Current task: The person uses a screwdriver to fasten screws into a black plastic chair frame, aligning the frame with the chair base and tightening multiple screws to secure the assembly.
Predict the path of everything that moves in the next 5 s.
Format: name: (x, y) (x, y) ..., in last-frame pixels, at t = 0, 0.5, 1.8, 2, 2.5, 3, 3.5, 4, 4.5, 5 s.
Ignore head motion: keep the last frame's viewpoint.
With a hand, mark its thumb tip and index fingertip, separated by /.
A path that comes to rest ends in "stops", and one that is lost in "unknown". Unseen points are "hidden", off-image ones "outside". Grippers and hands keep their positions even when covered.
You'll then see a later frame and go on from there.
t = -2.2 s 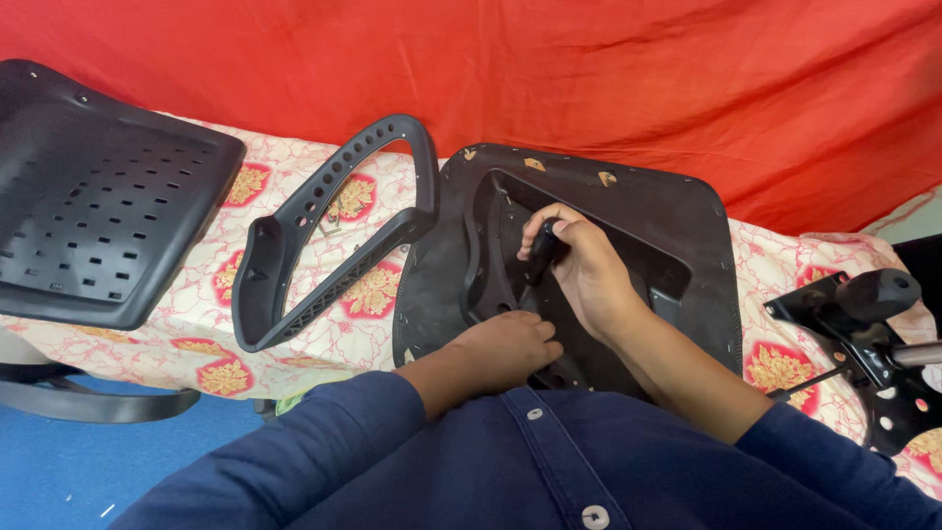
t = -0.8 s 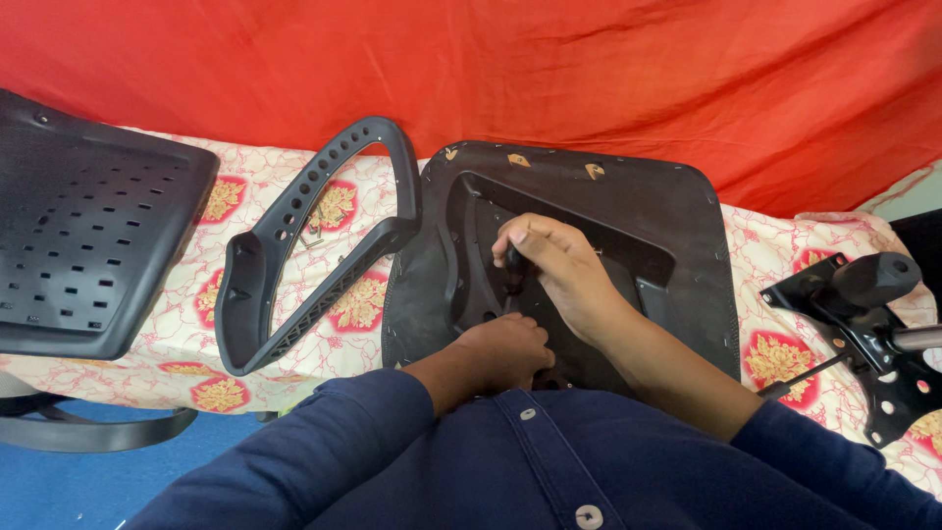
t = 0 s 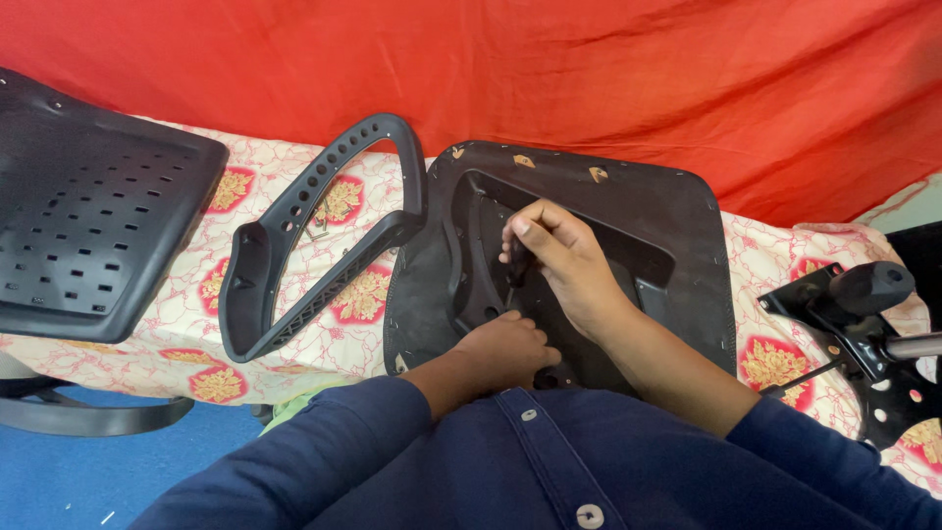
right hand: (521, 221)/(514, 237) (536, 213)/(499, 234) (494, 242)/(514, 245) (499, 231)/(497, 257) (520, 233)/(495, 239) (487, 247)/(504, 255) (532, 224)/(520, 265) (503, 260)/(501, 265) (510, 238)/(497, 280) (530, 228)/(516, 260)

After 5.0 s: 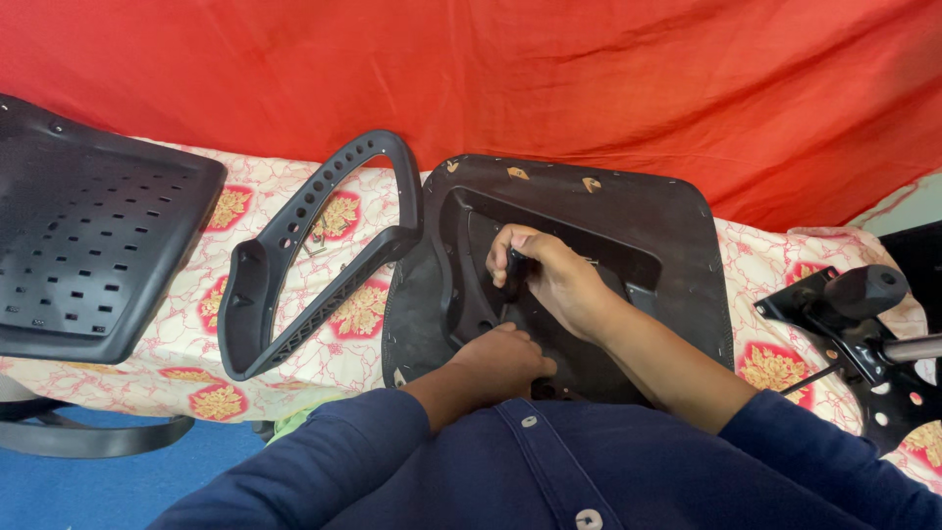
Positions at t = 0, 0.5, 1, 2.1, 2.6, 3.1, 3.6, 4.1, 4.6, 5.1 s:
black-handled screwdriver: (514, 277) (511, 274) (533, 275) (522, 256) (514, 262) (507, 238) (487, 243) (520, 268) (505, 268) (511, 284)
left hand: (527, 397)/(536, 379) (530, 400)/(538, 381) (544, 392)/(531, 353) (581, 233)/(537, 252) (549, 227)/(527, 268) (536, 194)/(525, 220) (530, 205)/(516, 245) (557, 210)/(543, 258) (535, 201)/(508, 241) (546, 227)/(545, 277)
right hand: (517, 237)/(505, 269) (496, 257)/(517, 258) (502, 264)/(533, 268) (492, 321)/(491, 299) (489, 324)/(498, 302) (501, 330)/(511, 333) (476, 387)/(506, 317) (479, 381)/(506, 325) (481, 383)/(509, 326) (480, 383)/(510, 355)

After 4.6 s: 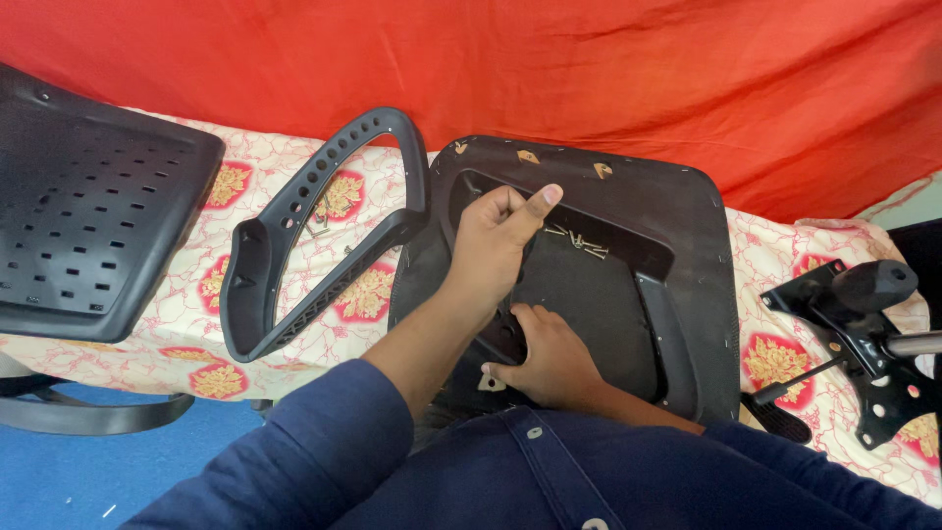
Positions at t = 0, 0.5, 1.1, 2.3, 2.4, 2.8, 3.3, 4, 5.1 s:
black-handled screwdriver: (518, 258) (525, 274) (503, 278) (498, 262) (497, 255) (492, 233) (514, 267) (508, 245) (519, 260)
left hand: (552, 188)/(522, 229) (564, 216)/(560, 268) (536, 213)/(523, 249) (525, 189)/(515, 221) (515, 177)/(510, 215) (525, 181)/(509, 225) (541, 198)/(530, 241) (531, 189)/(535, 229) (529, 205)/(530, 238)
right hand: (487, 373)/(517, 316) (487, 374)/(517, 345) (489, 376)/(526, 350) (487, 371)/(520, 347) (486, 369)/(521, 343) (489, 367)/(517, 347) (492, 370)/(524, 340) (490, 367)/(510, 340) (490, 368)/(526, 351)

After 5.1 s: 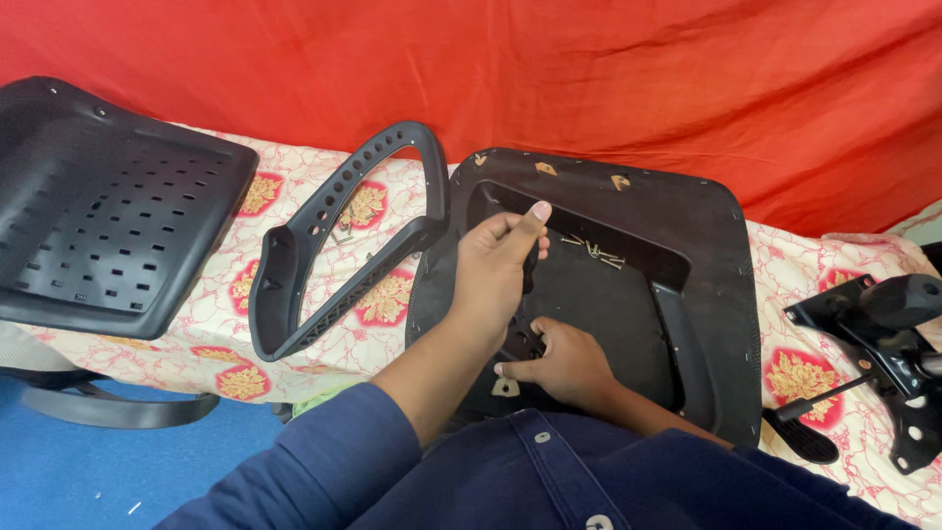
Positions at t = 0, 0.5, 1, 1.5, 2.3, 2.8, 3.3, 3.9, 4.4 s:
black-handled screwdriver: (530, 265) (551, 274) (532, 268) (519, 271) (589, 257) (618, 250) (640, 253) stops
black plastic armrest frame with holes: (580, 305) (578, 304) (576, 305) (571, 305) (558, 308) (565, 307) (572, 305) (581, 304) (579, 302)
left hand: (541, 212)/(541, 244) (565, 224)/(563, 267) (544, 217)/(545, 258) (528, 213)/(522, 240) (527, 306)/(508, 293) (549, 369)/(536, 340) (556, 401)/(551, 341) (559, 401)/(559, 340) (559, 400)/(560, 339)
right hand: (500, 372)/(536, 357) (498, 371)/(520, 342) (497, 373)/(535, 359) (531, 299)/(551, 256) (593, 251)/(609, 223) (630, 239)/(649, 221) (650, 252)/(684, 246) (651, 251)/(682, 246) (645, 249)/(677, 243)

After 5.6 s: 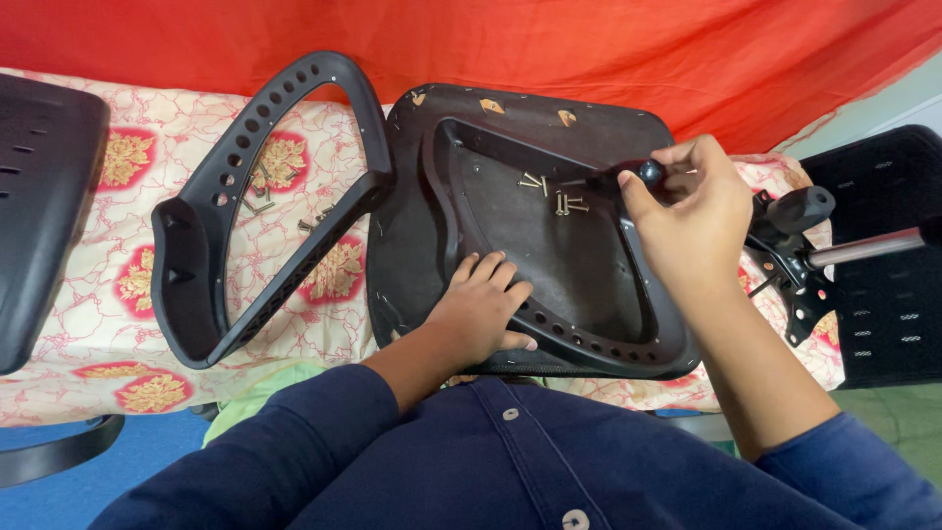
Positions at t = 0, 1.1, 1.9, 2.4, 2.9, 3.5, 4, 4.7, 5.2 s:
black-handled screwdriver: (614, 178) (626, 166) (646, 148) (626, 158) (613, 187) (589, 227) (555, 241) (614, 198) (618, 202)
black plastic armrest frame with holes: (549, 247) (535, 262) (535, 262) (535, 262) (535, 262) (535, 262) (535, 262) (526, 254) (524, 253)
small metal screw: (559, 187) (546, 186) (489, 186) (508, 237) (497, 242) (472, 259) (448, 282) (499, 228) (501, 237)
left hand: (532, 349)/(526, 286) (541, 284)/(524, 243) (481, 193)/(490, 191) (496, 241)/(507, 237) (494, 247)/(504, 246) (475, 270)/(481, 270) (486, 295)/(451, 236) (444, 283)/(424, 301) (430, 284)/(432, 298)
right hand: (628, 178)/(663, 167) (657, 153)/(693, 145) (751, 113)/(754, 111) (725, 86)/(706, 93) (695, 125)/(667, 156) (648, 172)/(636, 205) (603, 200)/(605, 210) (659, 153)/(672, 169) (665, 153)/(677, 169)

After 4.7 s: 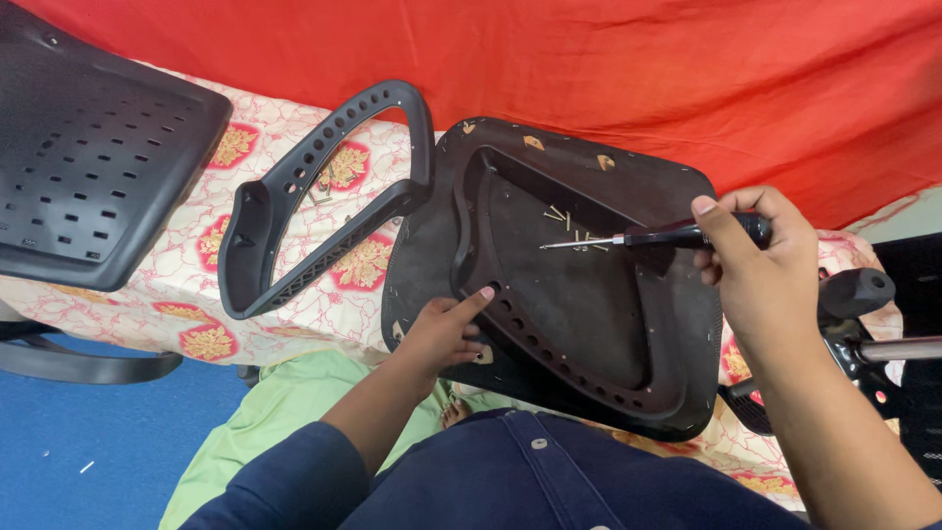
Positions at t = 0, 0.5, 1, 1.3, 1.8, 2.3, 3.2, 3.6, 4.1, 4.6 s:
black-handled screwdriver: (655, 237) (657, 240) (673, 236) (680, 236) (678, 240) (630, 253) (518, 177) (514, 181) (504, 173) (529, 156)
black plastic armrest frame with holes: (567, 284) (565, 285) (567, 278) (561, 277) (561, 277) (549, 276) (547, 283) (553, 286) (558, 292) (561, 297)
small metal screw: (545, 247) (546, 254) (552, 251) (554, 250) (554, 254) (539, 259) (476, 213) (475, 222) (474, 216) (480, 202)
left hand: (486, 293)/(465, 311) (473, 296)/(472, 310) (489, 286)/(467, 292) (491, 279)/(491, 282) (486, 281)/(493, 291) (479, 280)/(478, 286) (480, 299)/(489, 287) (482, 301)/(492, 293) (488, 305)/(497, 296) (491, 309)/(501, 303)
right hand: (702, 201)/(714, 218) (706, 201)/(717, 217) (726, 196)/(740, 215) (731, 197)/(740, 216) (724, 201)/(737, 219) (646, 240)/(670, 241) (518, 155)/(540, 146) (506, 167)/(529, 156) (494, 153)/(518, 140) (527, 129)/(550, 126)

